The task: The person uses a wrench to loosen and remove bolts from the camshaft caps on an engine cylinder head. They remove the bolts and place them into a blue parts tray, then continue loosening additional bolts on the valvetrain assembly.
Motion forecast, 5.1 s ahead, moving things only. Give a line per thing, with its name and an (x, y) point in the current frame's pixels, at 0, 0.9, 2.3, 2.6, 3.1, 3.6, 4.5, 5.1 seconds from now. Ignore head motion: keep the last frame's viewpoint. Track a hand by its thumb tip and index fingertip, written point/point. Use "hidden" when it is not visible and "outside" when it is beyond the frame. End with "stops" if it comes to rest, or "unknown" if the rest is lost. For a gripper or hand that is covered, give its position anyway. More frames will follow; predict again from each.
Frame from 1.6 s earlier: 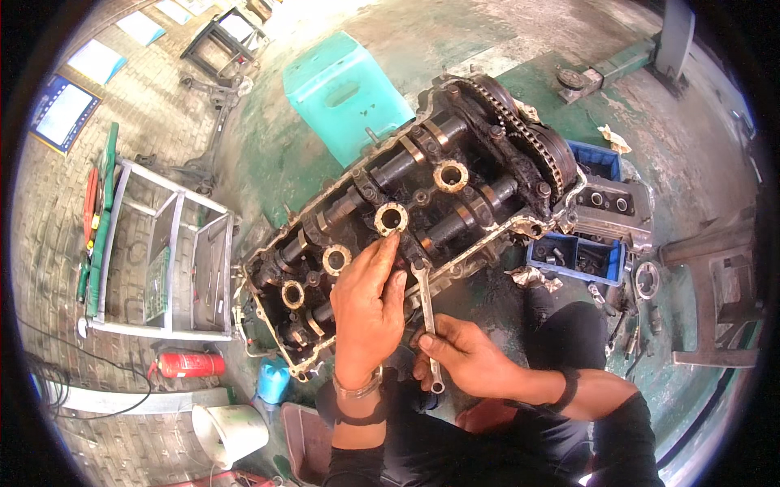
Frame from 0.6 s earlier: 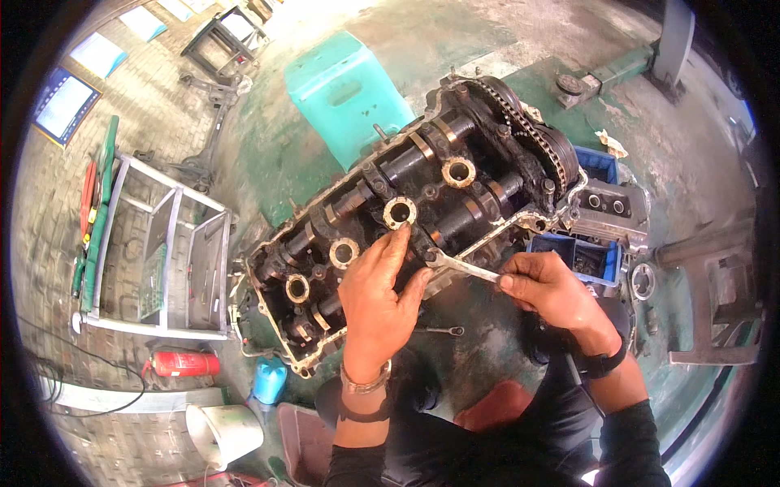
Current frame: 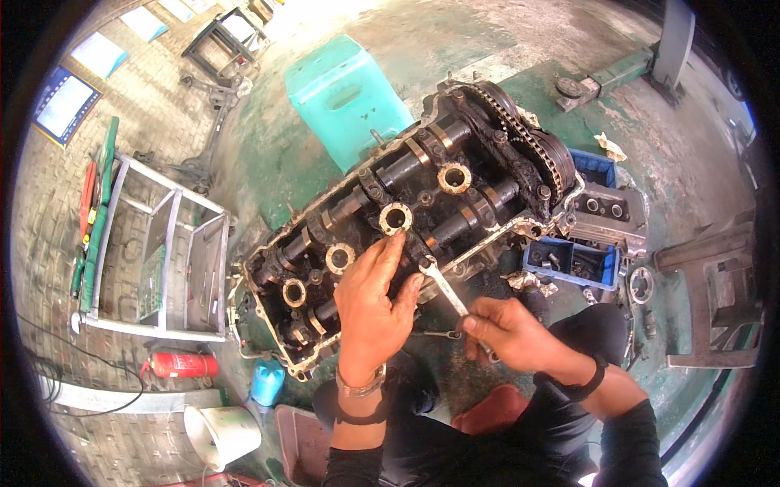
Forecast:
silver combination wrench: (458, 306) (461, 303) (484, 293) (482, 296) (484, 290) (489, 277) (487, 271) (489, 247)
left hand: (417, 279)/(399, 233) (417, 282)/(401, 234) (425, 276)/(403, 231) (420, 276)/(402, 233) (420, 277)/(402, 233) (423, 278)/(402, 232) (425, 276)/(401, 235) (434, 272)/(403, 231)
right hand: (463, 322)/(468, 337) (464, 312)/(457, 330) (492, 298)/(494, 317) (487, 297)/(484, 316) (490, 297)/(493, 313) (502, 275)/(491, 277) (539, 229)/(538, 223) (511, 191)/(518, 182)

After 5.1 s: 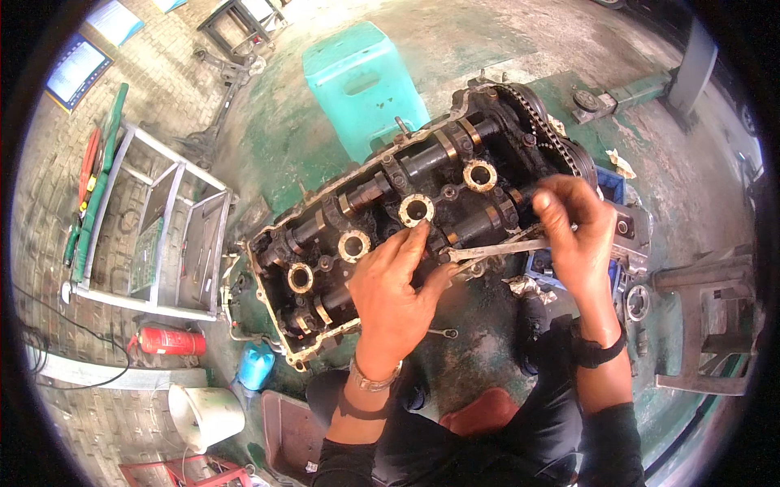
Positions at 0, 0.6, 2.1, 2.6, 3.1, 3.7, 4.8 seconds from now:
silver combination wrench: (507, 248) (505, 276) (475, 299) (503, 258) (508, 270) (486, 299) (472, 313)
right hand: (535, 195)/(542, 187) (521, 277)/(519, 267) (474, 314)/(469, 317) (521, 259)/(521, 257) (523, 279)/(517, 277) (491, 320)/(491, 312) (468, 325)/(455, 330)

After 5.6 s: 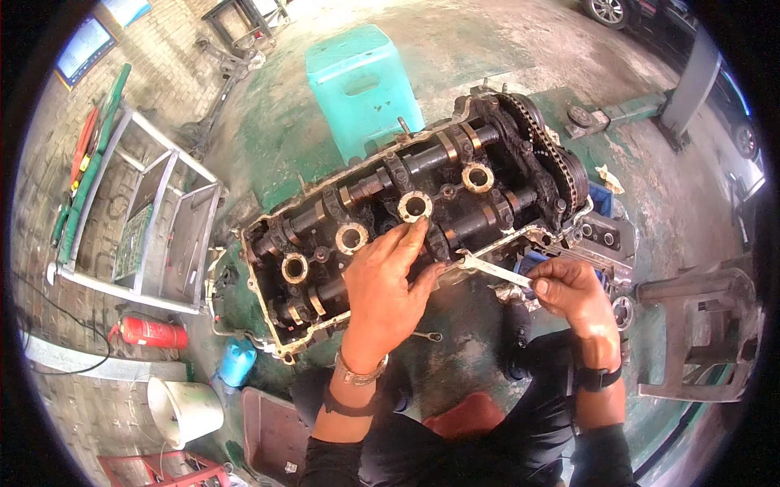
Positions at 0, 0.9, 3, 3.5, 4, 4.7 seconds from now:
silver combination wrench: (512, 278) (496, 284) (495, 240) (509, 235) (491, 293) (468, 317)
right hand: (529, 284)/(521, 285) (509, 292)/(502, 294) (509, 241)/(516, 221) (526, 239)/(530, 235) (497, 306)/(496, 305) (460, 325)/(453, 325)

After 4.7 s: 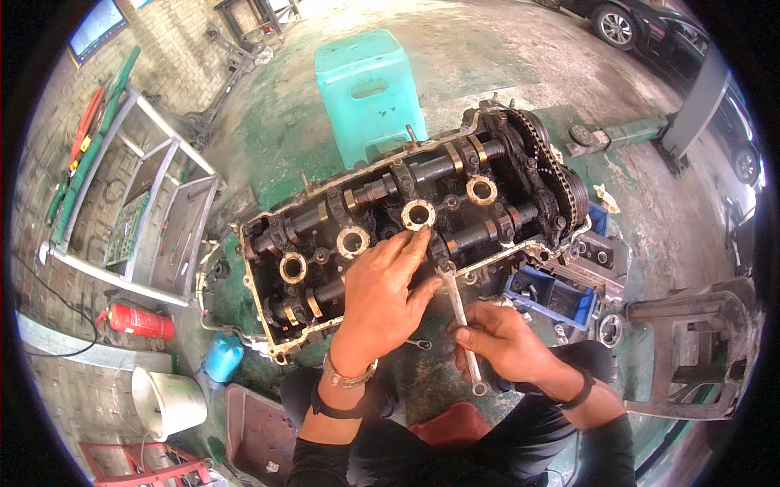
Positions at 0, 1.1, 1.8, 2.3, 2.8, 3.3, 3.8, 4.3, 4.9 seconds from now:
silver combination wrench: (463, 326) (437, 325) (408, 318) (390, 314) (475, 296) (499, 281) (492, 244) (490, 247) (526, 231)
left hand: (432, 283)/(423, 232) (431, 281)/(434, 245) (394, 276)/(405, 249) (367, 261)/(380, 235) (359, 260)/(366, 231) (385, 269)/(396, 238) (423, 279)/(428, 252) (436, 267)/(440, 248) (439, 273)/(439, 249)
right hand: (454, 335)/(448, 334) (427, 329)/(421, 328) (402, 319)/(395, 319) (382, 315)/(370, 320) (486, 314)/(472, 301) (519, 254)/(532, 245) (559, 161)/(571, 149) (494, 249)/(512, 225) (532, 255)/(531, 243)

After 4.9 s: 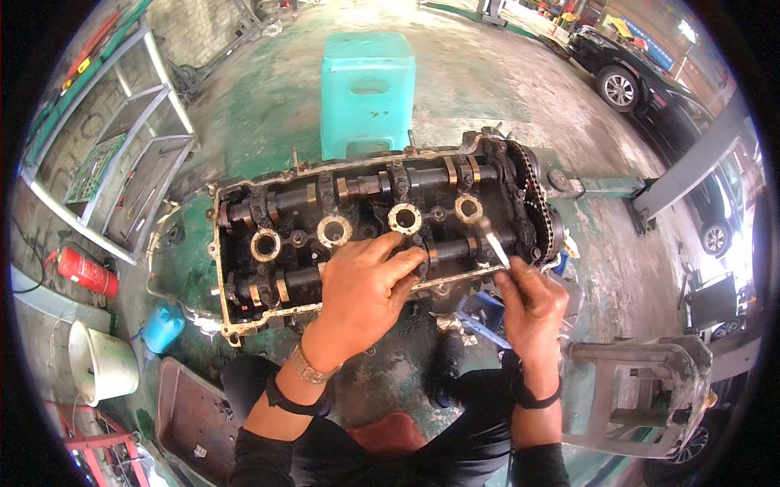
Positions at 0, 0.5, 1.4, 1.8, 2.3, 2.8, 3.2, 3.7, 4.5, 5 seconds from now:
silver combination wrench: (502, 256) (450, 310) (415, 331) (385, 323) (408, 331) (476, 287) (472, 278) (485, 286) (426, 331) (402, 331)
left hand: (412, 279)/(418, 256) (413, 282)/(419, 256) (406, 280)/(416, 255) (394, 283)/(413, 259) (395, 285)/(414, 261) (400, 282)/(413, 259) stops
right hand: (503, 279)/(504, 267) (455, 323)/(455, 323) (408, 340)/(402, 338) (381, 319)/(367, 313) (400, 330)/(388, 331) (499, 292)/(502, 287) (497, 271)/(503, 266) (502, 290)/(505, 299) (419, 356)/(416, 354) (388, 344)/(387, 345)

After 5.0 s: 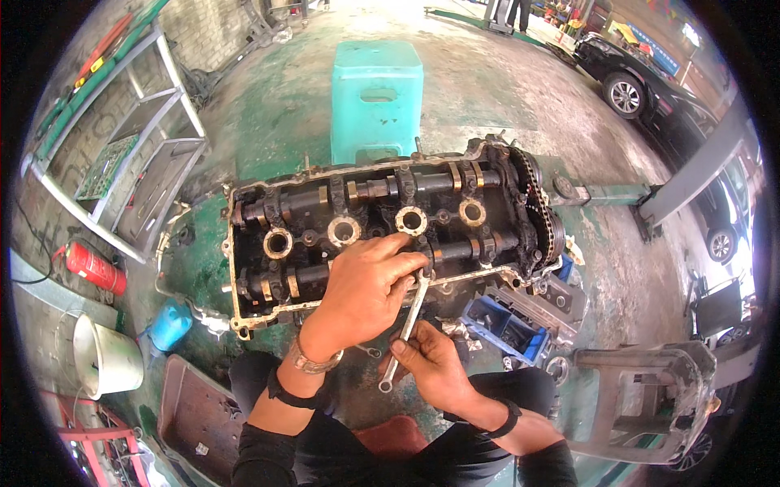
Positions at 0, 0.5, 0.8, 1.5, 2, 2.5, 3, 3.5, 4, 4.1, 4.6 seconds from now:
silver combination wrench: (407, 330) (408, 326) (395, 323) (436, 329) (446, 321) (450, 324) (465, 311) (482, 269) (476, 252) (474, 252) (475, 262)
left hand: (407, 282)/(419, 260) (413, 281)/(423, 260) (409, 283)/(421, 260) (416, 280)/(421, 261) (413, 284)/(419, 261) (417, 291)/(423, 255) (415, 297)/(435, 260) (411, 288)/(433, 257) (408, 281)/(425, 257) stops
right hand: (394, 342)/(392, 343) (395, 335)/(389, 336) (386, 326)/(379, 328) (431, 328)/(416, 333) (440, 323)/(427, 327) (441, 361)/(445, 337) (476, 338)/(487, 324) (503, 279)/(528, 259) (504, 252)/(526, 226) (502, 253)/(524, 226) (497, 272)/(513, 248)

